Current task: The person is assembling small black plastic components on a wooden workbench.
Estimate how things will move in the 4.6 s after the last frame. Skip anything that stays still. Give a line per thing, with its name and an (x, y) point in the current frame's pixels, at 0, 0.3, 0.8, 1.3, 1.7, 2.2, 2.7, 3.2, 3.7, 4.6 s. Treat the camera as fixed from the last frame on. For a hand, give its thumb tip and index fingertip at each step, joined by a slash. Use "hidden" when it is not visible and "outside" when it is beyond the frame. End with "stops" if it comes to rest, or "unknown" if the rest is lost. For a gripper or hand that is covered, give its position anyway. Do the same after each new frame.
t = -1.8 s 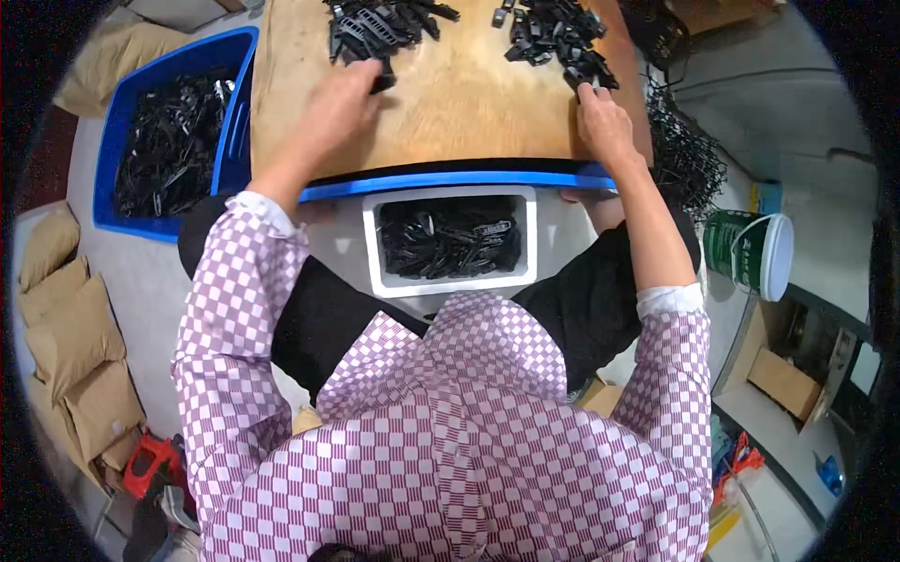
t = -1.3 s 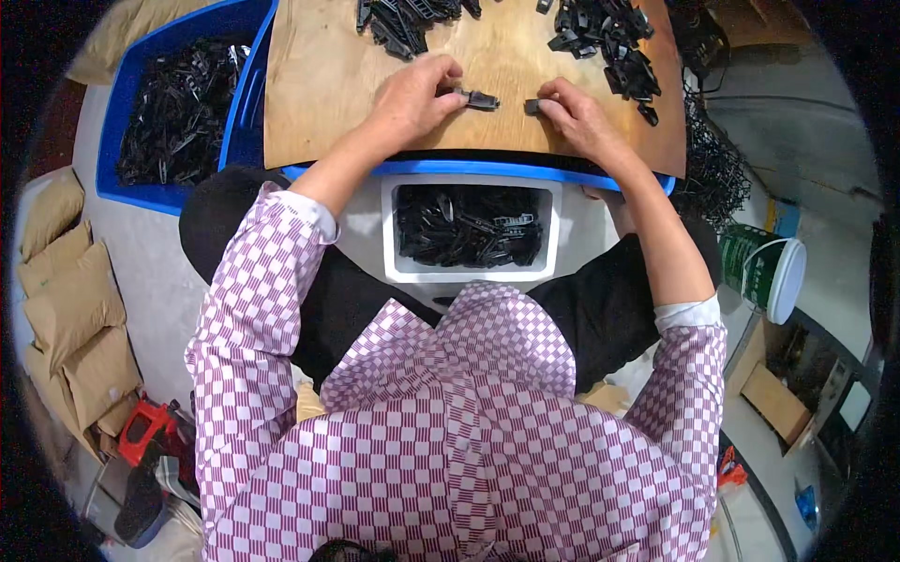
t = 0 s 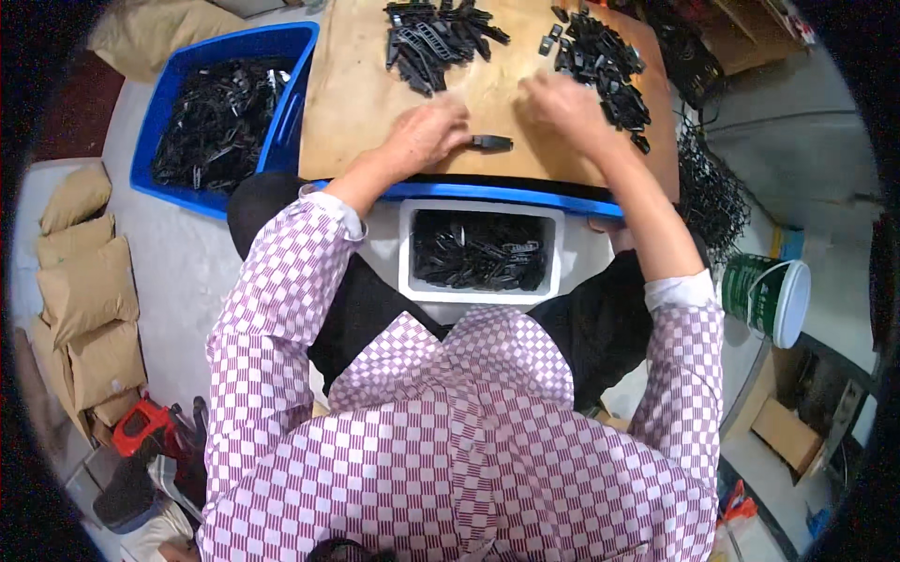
long black plastic clip body: hidden (416, 86) (470, 112) (482, 129) (482, 127) (476, 124) (478, 133) (478, 133) (478, 133) hidden
small black plastic cap: hidden hidden (573, 114) (554, 105) (503, 128) (488, 125) (496, 136) (496, 136) (496, 136) hidden
long black plastic clip body: hidden hidden hidden hidden (442, 80) (442, 80) (461, 91) (487, 117) (492, 119) hidden
small black plastic cap: hidden hidden (543, 100) (543, 100) (543, 100) (543, 100) (537, 99) (544, 107) (516, 111) hidden
left hand: (454, 129)/(455, 114) (410, 88)/(415, 71) (478, 107)/(469, 87) (467, 132)/(467, 115) (472, 131)/(468, 122) (474, 132)/(472, 122) (446, 89)/(450, 74) (466, 118)/(460, 107) (473, 122)/(469, 112) (454, 153)/(459, 137)
right hand: (531, 104)/(532, 93) (562, 88)/(552, 80) (561, 123)/(570, 110) (533, 112)/(546, 105) (507, 140)/(515, 129) (489, 140)/(500, 131) (541, 107)/(540, 96) (546, 109)/(550, 105) (519, 123)/(530, 112) (549, 151)/(545, 138)

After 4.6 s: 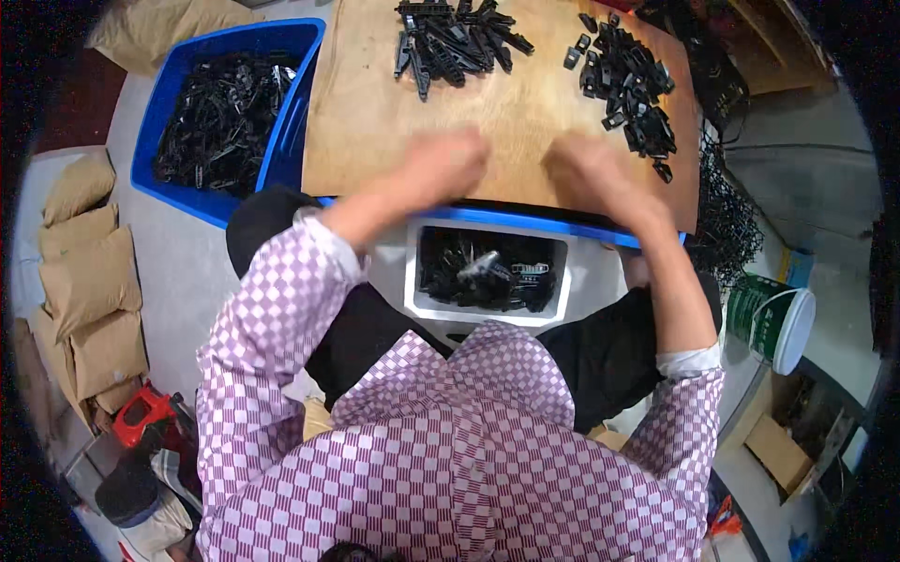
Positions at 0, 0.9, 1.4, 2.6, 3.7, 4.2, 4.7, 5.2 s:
long black plastic clip body: hidden (487, 141) (502, 151) (523, 210) stops
small black plastic cap: hidden (557, 141) (543, 141) (536, 211) stops
long black plastic clip body: hidden hidden hidden hidden (471, 123) (493, 145) (534, 181) (527, 164)
small black plastic cap: hidden hidden hidden hidden (573, 154) (572, 151) (576, 175) (553, 156)
left hand: (474, 167)/(481, 151) (468, 151)/(466, 139) (483, 153)/(478, 140) (452, 72)/(450, 52) (460, 137)/(454, 121) (481, 136)/(494, 124) (517, 180)/(519, 166) (506, 160)/(508, 148)
right hand: (573, 173)/(571, 159) (559, 141)/(557, 134) (548, 148)/(554, 135) (608, 102)/(612, 92) (575, 181)/(566, 147) (568, 153)/(585, 148) (575, 179)/(583, 169) (557, 160)/(561, 145)

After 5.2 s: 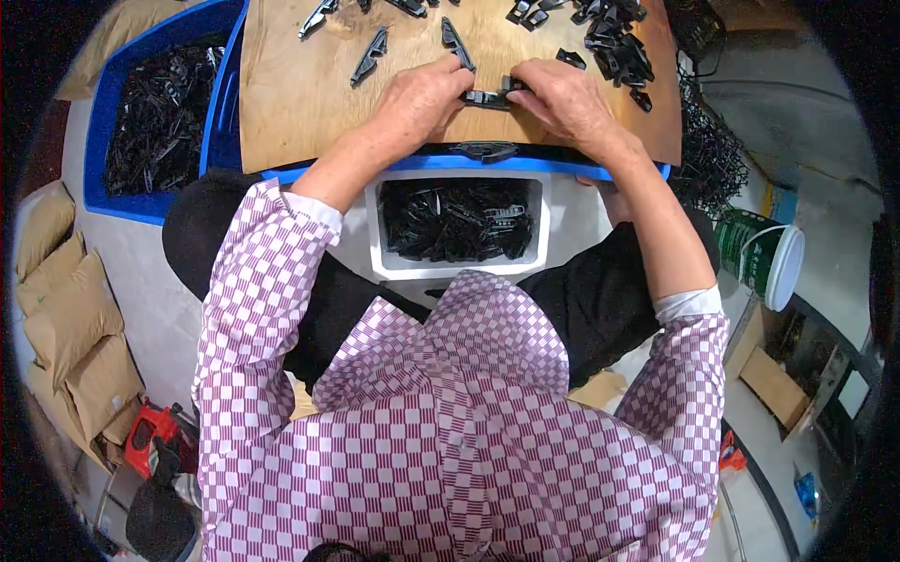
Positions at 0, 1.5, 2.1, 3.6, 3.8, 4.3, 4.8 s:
small black plastic cap: (512, 89) (493, 113) stops
long black plastic clip body: (456, 44) (456, 55) (452, 73) (457, 78) (469, 94) stops
small black plastic cap: (571, 58) (565, 58) (527, 71) (474, 75) (488, 95) stops
long black plastic clip body: (368, 58) (368, 58) (368, 58) (368, 58) (368, 58) (451, 52) (467, 59)
small black plastic cap: hidden hidden hidden (530, 20) (534, 23) (519, 58) (528, 53)
left hand: (460, 99)/(461, 86) (448, 70)/(452, 59) (432, 81)/(436, 60) (448, 88)/(447, 76) (428, 88)/(420, 75) (432, 70)/(434, 55) (440, 70)/(445, 53)
right hand: (517, 93)/(520, 77) (564, 59)/(568, 44) (532, 74)/(524, 60) (484, 77)/(489, 64) (541, 33)/(535, 15) (529, 56)/(525, 47) (526, 58)/(534, 46)

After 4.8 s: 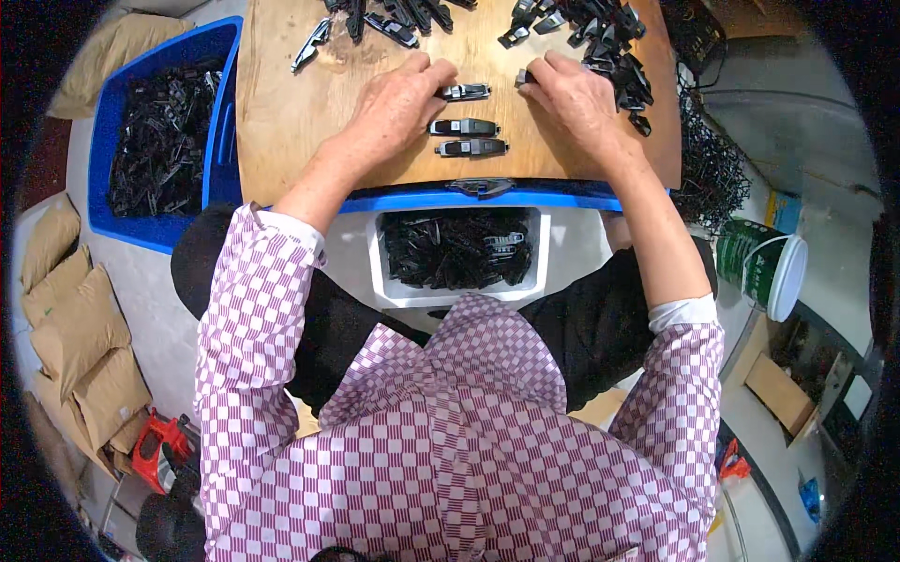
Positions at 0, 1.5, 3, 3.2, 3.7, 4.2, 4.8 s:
small black plastic cap: (525, 79) (477, 96) (477, 96) (477, 96) (477, 96) (477, 96) hidden
long black plastic clip body: (311, 45) (389, 67) (467, 72) (465, 72) (467, 70) (458, 78) hidden
small black plastic cap: hidden hidden (501, 68) (497, 70) (496, 69) (469, 68) hidden
left hand: (437, 99)/(441, 81) (374, 84)/(370, 68) (453, 81)/(450, 73) (454, 81)/(451, 74) (455, 80)/(453, 72) (448, 80)/(452, 69) (405, 78)/(400, 56)
right hand: (523, 84)/(531, 70) (519, 68)/(508, 54) (504, 77)/(512, 63) (504, 78)/(510, 65) (502, 80)/(509, 65) (470, 75)/(476, 60) (608, 111)/(623, 75)

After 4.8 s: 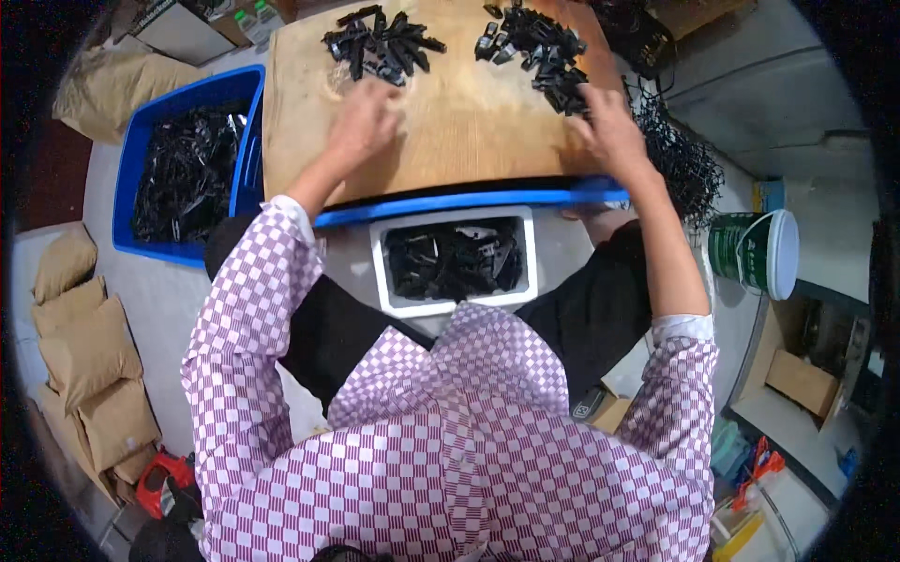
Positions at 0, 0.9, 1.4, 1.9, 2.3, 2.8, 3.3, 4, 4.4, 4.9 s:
pile of long black plastic clip bodies: (380, 45) (402, 80) stops
long black plastic clip body: hidden (395, 120) (401, 117) (422, 137) (423, 141) (446, 156) stops
small black plastic cap: hidden hidden (534, 100) (486, 140) (488, 140) (484, 134) (465, 153) (461, 162) stops
long black plastic clip body: hidden hidden hidden hidden hidden hidden (439, 118) (440, 115) (452, 135) (455, 138)
small black plastic cap: hidden hidden hidden hidden hidden hidden hidden (533, 96) (516, 106) (493, 135)
left hand: (404, 115)/(399, 99) (409, 54)/(406, 43) (400, 123)/(399, 108) (404, 164)/(415, 152) (409, 158)/(403, 145) (427, 160)/(422, 149) (432, 161)/(427, 151) (426, 117)/(427, 106) (439, 136)/(443, 122) (436, 143)/(432, 132)
right hand: (571, 124)/(579, 92) (555, 119)/(554, 90) (539, 107)/(535, 86) (492, 136)/(478, 128) (495, 134)/(508, 123) (480, 141)/(495, 131) (469, 169)/(481, 156) (545, 120)/(540, 106) (522, 121)/(521, 110) (500, 139)/(504, 125)

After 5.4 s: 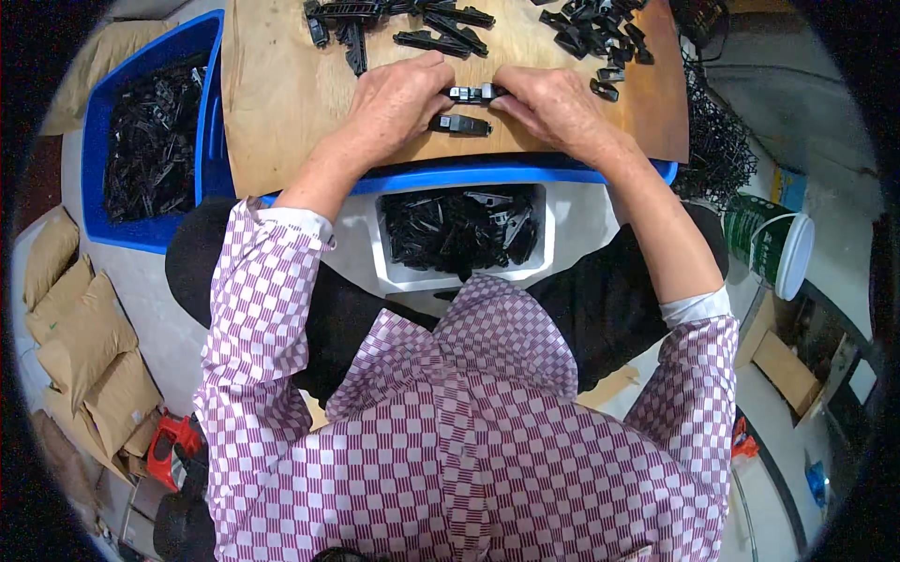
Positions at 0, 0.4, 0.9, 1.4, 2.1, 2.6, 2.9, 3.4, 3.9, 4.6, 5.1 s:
small black plastic cap: (498, 93) (486, 98) (487, 109) stops
long black plastic clip body: (429, 44) (429, 44) (451, 54) (455, 68) (484, 85) (482, 84) (473, 81) (479, 94) stops
small black plastic cap: (603, 90) (603, 90) (578, 83) (561, 76) (517, 75) (505, 83) (489, 81) (499, 95) stops
long black plastic clip body: hidden hidden hidden hidden (459, 33) (459, 33) (459, 33) (453, 45) (464, 55) (495, 72) (482, 66)
small black plastic cap: hidden hidden hidden hidden hidden (610, 71) (610, 71) (606, 54) (573, 62) (532, 64) (498, 68)
left hand: (444, 99)/(438, 86) (437, 95)/(434, 82) (433, 64)/(435, 52) (434, 77)/(429, 64) (459, 90)/(454, 77) (458, 89)/(453, 78) (453, 83)/(451, 69) (452, 48)/(445, 28) (440, 70)/(439, 50) (467, 67)/(464, 55) (467, 72)/(466, 60)
right hand: (498, 103)/(508, 91) (495, 101)/(511, 86) (582, 88)/(588, 74) (558, 80)/(562, 64) (526, 85)/(533, 70) (508, 93)/(519, 82) (479, 85)/(492, 74) (595, 75)/(594, 64) (560, 63)/(563, 50) (541, 74)/(546, 63) (497, 82)/(509, 71)

